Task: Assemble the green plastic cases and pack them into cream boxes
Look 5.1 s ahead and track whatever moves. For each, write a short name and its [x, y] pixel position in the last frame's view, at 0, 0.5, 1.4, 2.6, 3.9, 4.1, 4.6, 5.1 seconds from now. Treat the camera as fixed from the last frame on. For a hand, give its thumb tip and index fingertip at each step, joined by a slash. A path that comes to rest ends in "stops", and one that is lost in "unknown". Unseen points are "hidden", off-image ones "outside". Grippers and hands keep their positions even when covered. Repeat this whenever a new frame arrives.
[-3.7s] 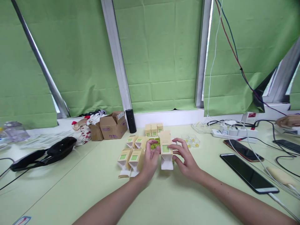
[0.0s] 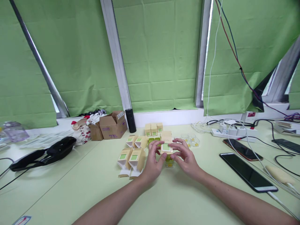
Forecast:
cream cardboard box with green label: [166, 143] [166, 143] [165, 139] [161, 149] [167, 156] [167, 156] [168, 157] [169, 161]
green plastic case with clear lid: [169, 161] [169, 161] [169, 161] [173, 153] [176, 153] [176, 153] [176, 146] [173, 144]
left hand: [166, 152]/[164, 143] [166, 151]/[164, 144] [165, 152]/[162, 139] [161, 151]/[157, 142] [161, 149]/[162, 148] [161, 149]/[161, 149] [160, 157]/[161, 145] [161, 159]/[164, 146]
right hand: [172, 154]/[169, 147] [172, 153]/[169, 147] [171, 156]/[165, 146] [176, 157]/[172, 149] [178, 156]/[174, 150] [178, 156]/[174, 150] [178, 148]/[176, 144] [177, 147]/[176, 139]

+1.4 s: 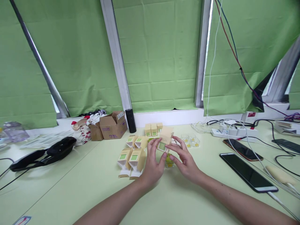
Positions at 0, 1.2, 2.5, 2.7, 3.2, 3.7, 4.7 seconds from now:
cream cardboard box with green label: [165, 139] [161, 149] [167, 156] [167, 157] [168, 158] [169, 162] [170, 164]
green plastic case with clear lid: [169, 161] [173, 153] [176, 153] [176, 153] [176, 146] [173, 144] [171, 152]
left hand: [165, 152]/[162, 139] [161, 151]/[157, 143] [161, 149]/[162, 148] [161, 149]/[161, 149] [160, 157]/[161, 145] [161, 159]/[164, 146] [161, 160]/[165, 147]
right hand: [171, 156]/[165, 146] [176, 157]/[172, 150] [178, 156]/[174, 150] [178, 156]/[174, 150] [178, 149]/[176, 144] [177, 148]/[176, 139] [175, 155]/[171, 145]

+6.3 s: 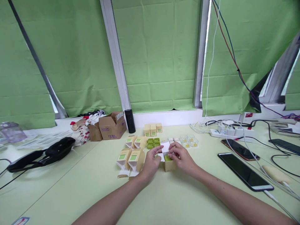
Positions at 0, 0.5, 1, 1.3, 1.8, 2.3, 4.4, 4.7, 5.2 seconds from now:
left hand: [161, 159]/[164, 146] [160, 156]/[164, 147] [166, 154]/[164, 147] [168, 154]/[164, 147] [169, 156]/[163, 148] [169, 156]/[163, 148] [169, 156]/[166, 153] [167, 156]/[165, 153] [166, 153]/[166, 152]
right hand: [170, 154]/[169, 158] [176, 145]/[173, 146] [176, 149]/[174, 144] [176, 149]/[175, 143] [176, 150]/[175, 143] [176, 152]/[174, 144] [175, 150]/[172, 146] [174, 152]/[172, 150] [174, 157]/[172, 156]

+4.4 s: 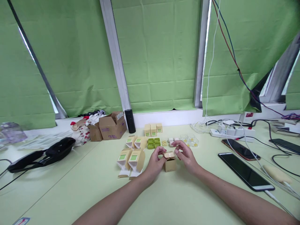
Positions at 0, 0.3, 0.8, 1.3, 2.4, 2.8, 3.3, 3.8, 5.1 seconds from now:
cream cardboard box with green label: [170, 162] [170, 162] [170, 162] [170, 162] [170, 161] [168, 160] [167, 158] [169, 157] [162, 133]
left hand: [169, 156]/[166, 153] [167, 156]/[165, 153] [166, 152]/[166, 152] [168, 155]/[166, 152] [167, 160]/[167, 153] [165, 154]/[163, 150] [160, 152]/[160, 150] [165, 156]/[165, 147] [163, 132]/[165, 128]
right hand: [175, 150]/[172, 146] [174, 152]/[172, 150] [174, 157]/[172, 156] [175, 159]/[173, 160] [172, 156]/[170, 150] [175, 158]/[171, 147] [176, 155]/[171, 146] [179, 159]/[176, 159] [178, 160]/[173, 158]

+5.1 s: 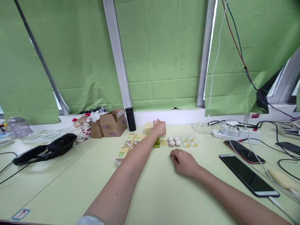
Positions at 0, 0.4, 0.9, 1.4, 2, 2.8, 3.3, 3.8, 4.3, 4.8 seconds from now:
green plastic case base: [157, 144] [157, 144] [157, 144] [157, 144] [157, 144] [157, 144] [157, 144] [161, 151] [166, 151] [166, 150]
left hand: [163, 131]/[165, 127] [164, 135]/[165, 128] [167, 139]/[166, 131] [168, 138]/[165, 129] [167, 139]/[164, 129] [158, 133]/[158, 128] [151, 147]/[154, 149] [154, 153]/[159, 157] [159, 156]/[164, 155] [160, 155]/[164, 147]
right hand: [176, 160]/[172, 158] [176, 160]/[172, 159] [176, 160]/[171, 159] [176, 160]/[171, 159] [175, 160]/[171, 159] [176, 160]/[171, 159] [172, 161]/[170, 157] [172, 161]/[170, 154] [169, 156]/[167, 148] [170, 155]/[169, 146]

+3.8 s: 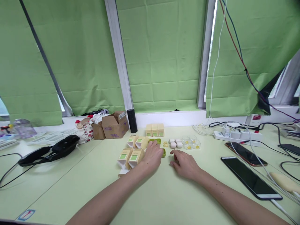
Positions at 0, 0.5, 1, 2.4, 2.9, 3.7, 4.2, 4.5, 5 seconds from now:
green plastic case base: [162, 153] [168, 153] [168, 152] [167, 152] [168, 152] [162, 150] [159, 146] stops
small yellow plastic insert: hidden hidden hidden hidden hidden [166, 146] [166, 145] [166, 146] [167, 156]
left hand: [156, 155]/[160, 159] [161, 157]/[166, 157] [162, 157]/[166, 149] [162, 151]/[163, 152] [163, 155]/[164, 156] [162, 155]/[162, 145] [161, 151]/[157, 141] stops
right hand: [174, 162]/[171, 156] [170, 158]/[168, 150] [171, 157]/[170, 147] [170, 158]/[167, 148] [169, 156]/[168, 147] [171, 154]/[168, 150] [172, 152]/[167, 150] [172, 150]/[167, 149] [169, 156]/[166, 155]

